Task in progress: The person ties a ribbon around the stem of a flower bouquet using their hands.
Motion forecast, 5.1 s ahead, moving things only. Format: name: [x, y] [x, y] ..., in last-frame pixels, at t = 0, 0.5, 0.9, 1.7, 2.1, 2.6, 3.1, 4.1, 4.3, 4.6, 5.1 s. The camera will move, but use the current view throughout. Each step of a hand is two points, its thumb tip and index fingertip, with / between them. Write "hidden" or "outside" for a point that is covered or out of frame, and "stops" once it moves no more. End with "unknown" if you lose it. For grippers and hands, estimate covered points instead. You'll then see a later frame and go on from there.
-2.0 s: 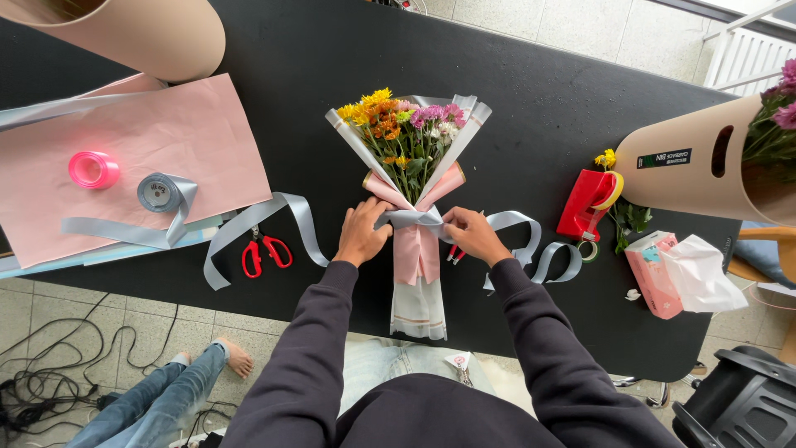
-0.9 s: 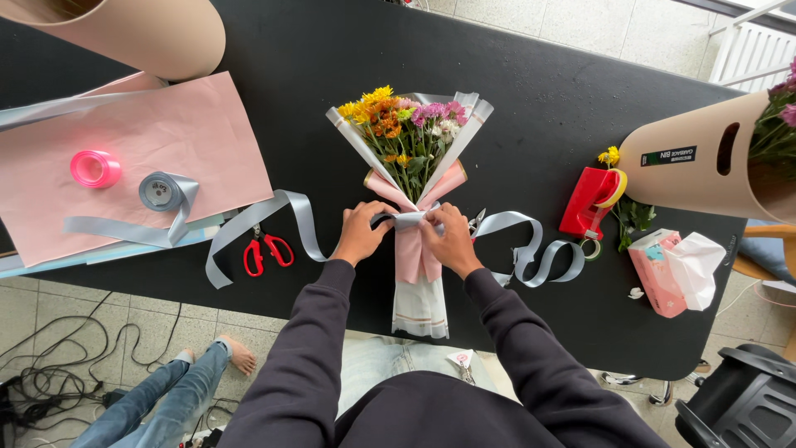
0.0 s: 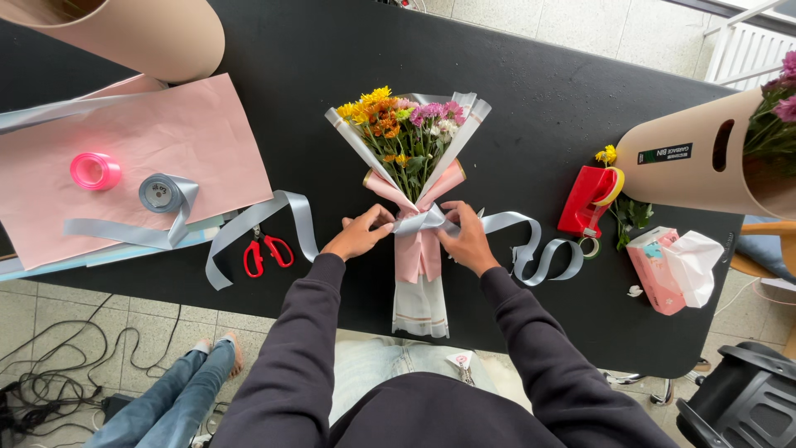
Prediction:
left hand: [392, 227]/[391, 225] [405, 228]/[407, 219] [397, 235]/[398, 225] [382, 224]/[382, 234] [386, 236]/[389, 232] [382, 218]/[383, 211] [372, 215]/[379, 213] [373, 209]/[377, 214] [393, 213]/[388, 214] [403, 221]/[394, 214] [398, 208]/[392, 211]
right hand: [435, 231]/[443, 208] [413, 227]/[418, 223] [425, 228]/[419, 227] [444, 226]/[450, 205] [444, 221]/[444, 221] [453, 230]/[451, 222] [444, 237]/[445, 235] [447, 224]/[445, 226] [441, 230]/[440, 231] [446, 232]/[446, 237] [441, 232]/[442, 238]

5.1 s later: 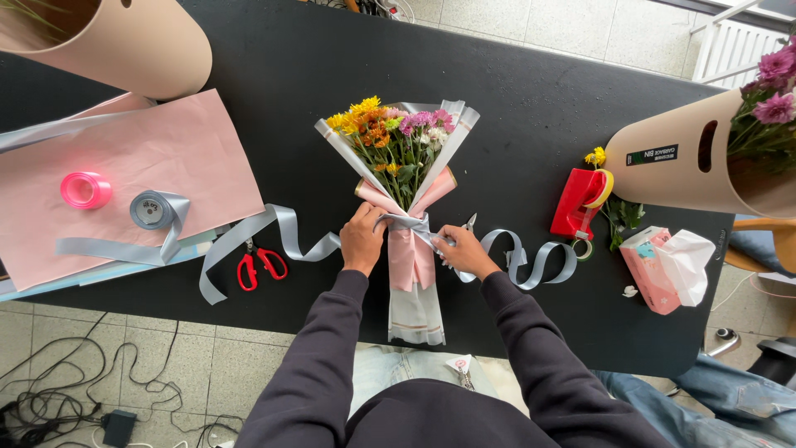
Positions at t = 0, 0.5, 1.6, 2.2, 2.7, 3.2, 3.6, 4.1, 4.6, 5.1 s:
long blue-grey satin ribbon: [409, 224] [405, 227] [407, 224] [410, 219] [415, 223] [417, 224] [415, 206] [415, 213] [409, 213] [418, 211]
left hand: [391, 218]/[385, 221] [381, 213]/[368, 219] [372, 218]/[364, 226] [351, 216]/[348, 226] [350, 211]/[351, 232] [394, 197]/[396, 198] [416, 203]/[397, 180] [408, 199]/[404, 209] [404, 197]/[394, 208] [402, 194]/[393, 203]
right hand: [435, 240]/[436, 246] [446, 242]/[446, 247] [460, 237]/[461, 246] [483, 219]/[484, 231] [516, 217]/[513, 234] [471, 183]/[466, 173] [416, 202]/[415, 190] [436, 196]/[437, 195] [410, 233]/[416, 225] [438, 223]/[455, 197]

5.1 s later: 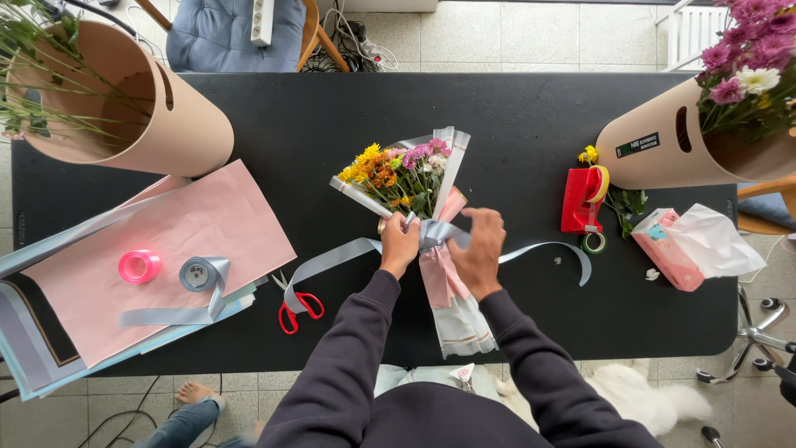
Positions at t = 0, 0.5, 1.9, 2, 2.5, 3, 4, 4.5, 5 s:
left hand: [414, 219]/[408, 229] [416, 223]/[411, 231] [378, 239]/[367, 244] [376, 240]/[366, 245] [363, 239]/[355, 244] [364, 244]/[359, 231] [460, 266]/[456, 264] [458, 274]/[452, 254] [445, 292]/[423, 274]
right hand: [453, 240]/[463, 212] [430, 243]/[438, 242] [499, 242]/[507, 249] [500, 242]/[509, 250] [516, 238]/[523, 248] [507, 235]/[510, 238] [536, 194]/[536, 194] [550, 209]/[556, 195] [476, 287]/[469, 271]

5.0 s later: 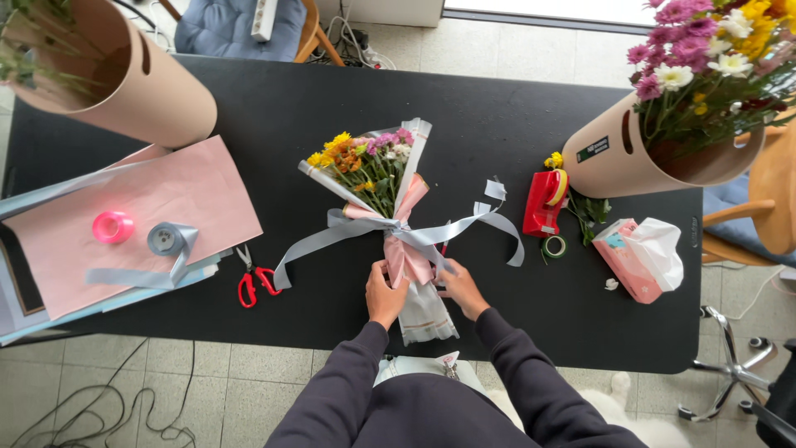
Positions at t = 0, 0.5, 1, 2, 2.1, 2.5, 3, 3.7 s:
long blue-grey satin ribbon: [398, 228] [380, 227] [382, 226] [380, 225] [381, 223] [383, 222] [378, 222] [367, 228]
left hand: [405, 282]/[387, 263] [357, 263]/[342, 254] [361, 240]/[344, 224] [352, 288]/[358, 281] [353, 296]/[349, 284] [359, 317]/[360, 305] [341, 356]/[347, 358] [246, 364]/[252, 363]
right hand: [436, 279]/[433, 265] [424, 287]/[435, 271] [419, 253]/[423, 245] [415, 262]/[425, 248] [411, 283]/[424, 253] [424, 330]/[432, 322] [415, 287]/[419, 281] [266, 297]/[270, 292]

